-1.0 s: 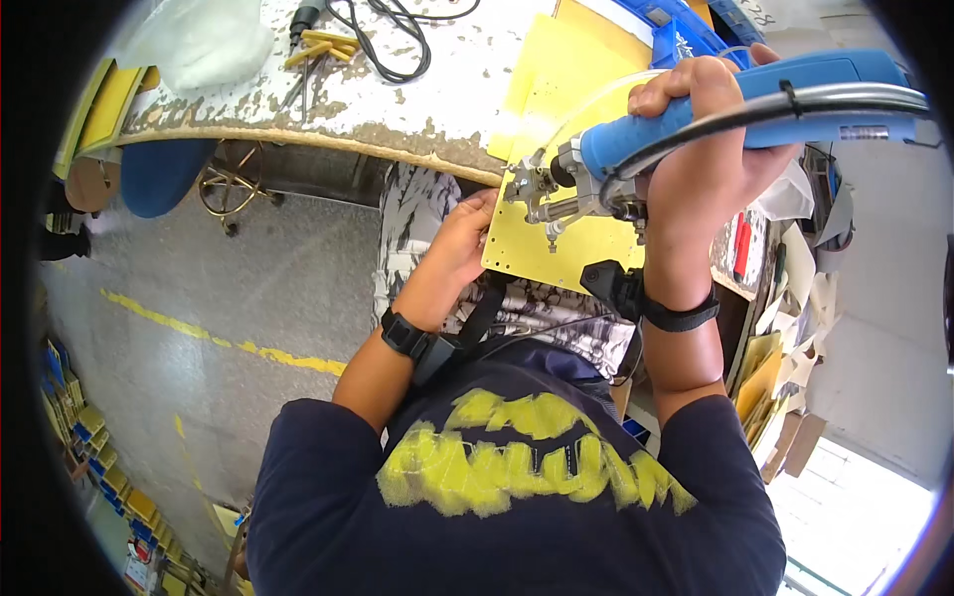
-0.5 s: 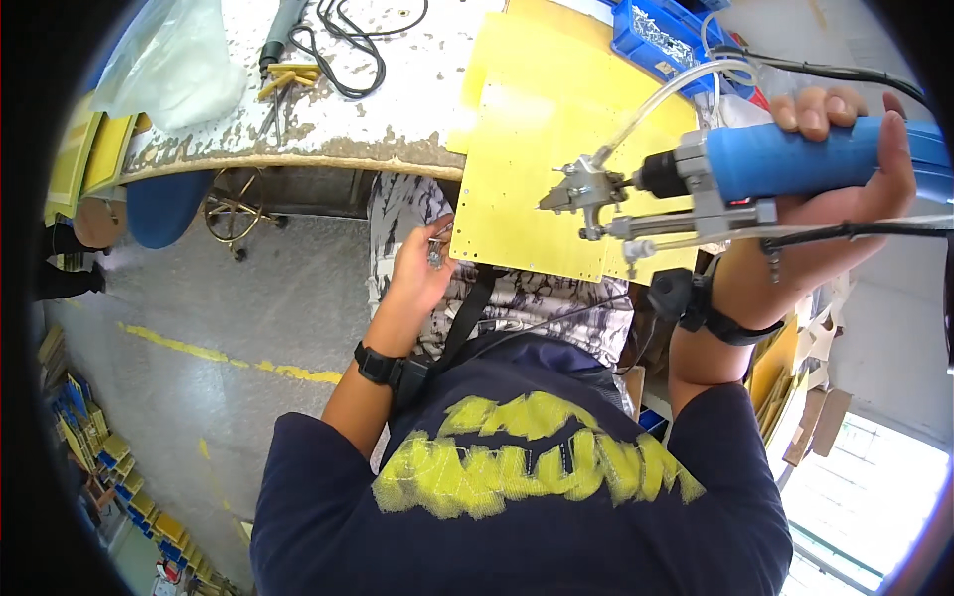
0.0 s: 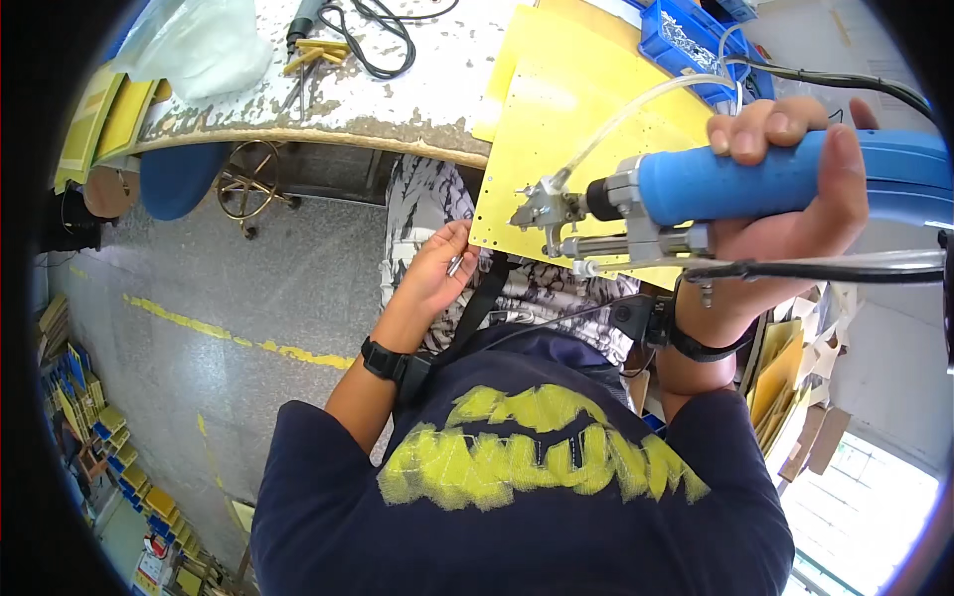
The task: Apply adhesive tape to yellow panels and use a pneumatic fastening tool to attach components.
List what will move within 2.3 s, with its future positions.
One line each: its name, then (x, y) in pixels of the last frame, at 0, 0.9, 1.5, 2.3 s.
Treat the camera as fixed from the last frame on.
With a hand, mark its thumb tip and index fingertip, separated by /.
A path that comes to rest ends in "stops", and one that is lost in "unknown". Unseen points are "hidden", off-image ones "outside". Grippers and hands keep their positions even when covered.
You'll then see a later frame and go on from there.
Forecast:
blue pneumatic screwdriver: (708, 183) (619, 181) (616, 181) (876, 230)
right hand: (843, 155)/(848, 92) (649, 98)/(727, 41) (638, 104)/(724, 46) (936, 242)/(930, 212)

